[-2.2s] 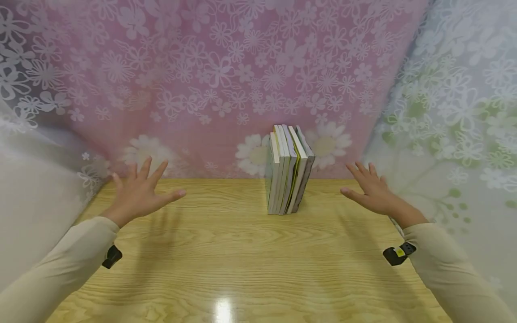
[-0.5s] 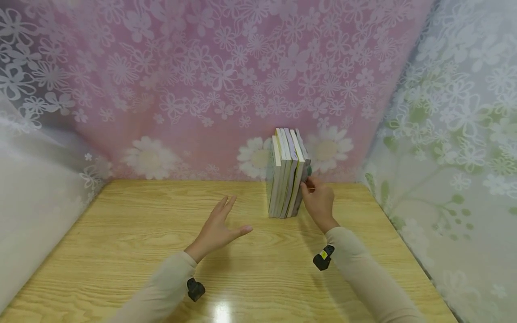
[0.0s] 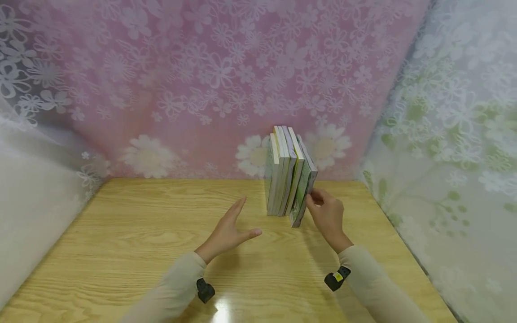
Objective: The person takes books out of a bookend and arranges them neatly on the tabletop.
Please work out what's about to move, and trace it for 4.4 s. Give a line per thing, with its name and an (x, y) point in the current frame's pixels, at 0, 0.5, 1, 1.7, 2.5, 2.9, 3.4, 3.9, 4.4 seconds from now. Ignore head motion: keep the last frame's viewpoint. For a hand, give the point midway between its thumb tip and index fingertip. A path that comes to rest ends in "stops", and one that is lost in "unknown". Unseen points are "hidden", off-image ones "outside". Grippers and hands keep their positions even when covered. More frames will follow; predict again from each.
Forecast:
light green illustrated book: (304, 182) (302, 183) (313, 194) (330, 215) (308, 229) (293, 230) (278, 234) (262, 233) (225, 231)
left hand: (259, 212) (265, 213) (276, 217) (292, 219) (285, 219) (275, 224) (263, 229) (248, 228) (213, 228)
right hand: (312, 192) (305, 186) (324, 198) (355, 215) (333, 220) (320, 218) (307, 221) (299, 217) (307, 206)

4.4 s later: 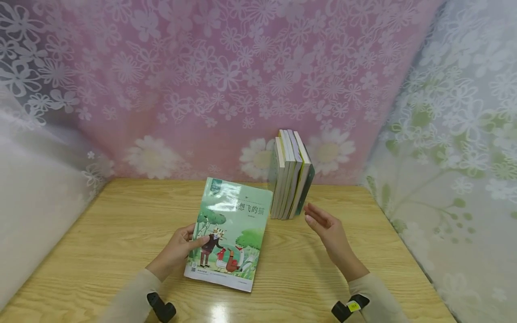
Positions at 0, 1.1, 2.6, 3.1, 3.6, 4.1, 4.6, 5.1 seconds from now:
light green illustrated book: (229, 233) (142, 225) hidden hidden (117, 235) stops
white and red JINGDIAN book: (301, 177) (301, 177) (303, 174) (302, 175) (303, 183) (304, 184) (310, 190) (315, 194)
left hand: (217, 230) (129, 224) unknown
right hand: (312, 210) (313, 183) (306, 178) (308, 184) (306, 188) (310, 189) (318, 197) (331, 203)

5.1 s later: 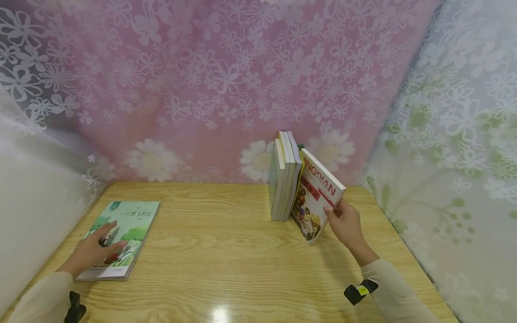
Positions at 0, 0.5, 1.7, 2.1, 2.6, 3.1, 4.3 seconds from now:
white and red JINGDIAN book: (316, 196) (323, 202) (321, 224) (306, 226) (288, 229) (274, 232) (264, 236)
left hand: (129, 230) (154, 224) (206, 218) (221, 218) (241, 218) (250, 224) (249, 233)
right hand: (331, 203) (342, 207) (348, 221) (334, 222) (316, 222) (302, 224) (293, 225)

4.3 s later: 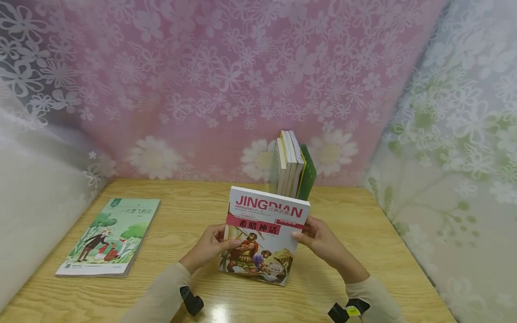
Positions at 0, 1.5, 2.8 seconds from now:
white and red JINGDIAN book: (263, 236) (172, 230) (102, 233)
left hand: (248, 233) (160, 234) (89, 232)
right hand: (294, 226) (309, 179) (302, 176)

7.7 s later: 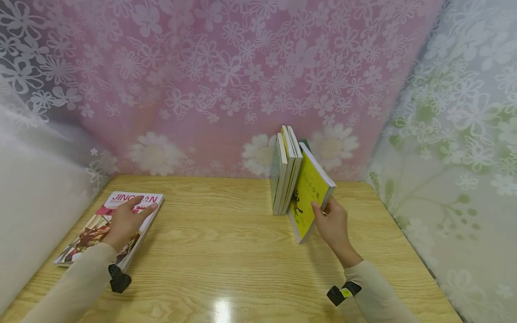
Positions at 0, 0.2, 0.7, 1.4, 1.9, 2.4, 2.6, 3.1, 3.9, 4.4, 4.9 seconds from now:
yellow book with horse cartoon: (311, 194) (314, 195) (321, 201) (329, 215) (325, 223) (307, 228) (300, 229) (279, 233) (268, 236) (263, 237) (240, 234)
left hand: (156, 199) (166, 200) (193, 201) (221, 209) (234, 213) (253, 213) (258, 212) (259, 221) (251, 231) (247, 232) (225, 230)
right hand: (318, 199) (324, 202) (336, 208) (348, 216) (345, 223) (330, 223) (323, 222) (304, 223) (296, 222) (293, 223) (297, 214)

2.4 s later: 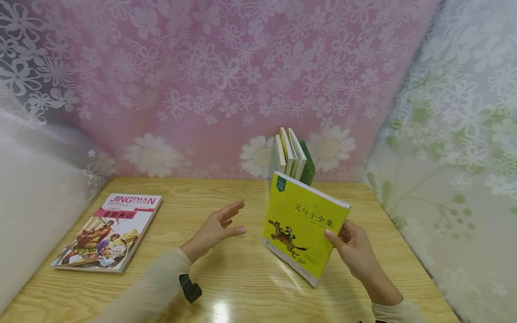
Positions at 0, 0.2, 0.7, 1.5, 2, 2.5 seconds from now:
yellow book with horse cartoon: (305, 229) (298, 230) (277, 234) (266, 237) (261, 238) (238, 235)
left hand: (251, 214) (256, 213) (257, 222) (249, 232) (246, 233) (224, 232)
right hand: (327, 223) (321, 223) (302, 224) (294, 223) (291, 223) (295, 215)

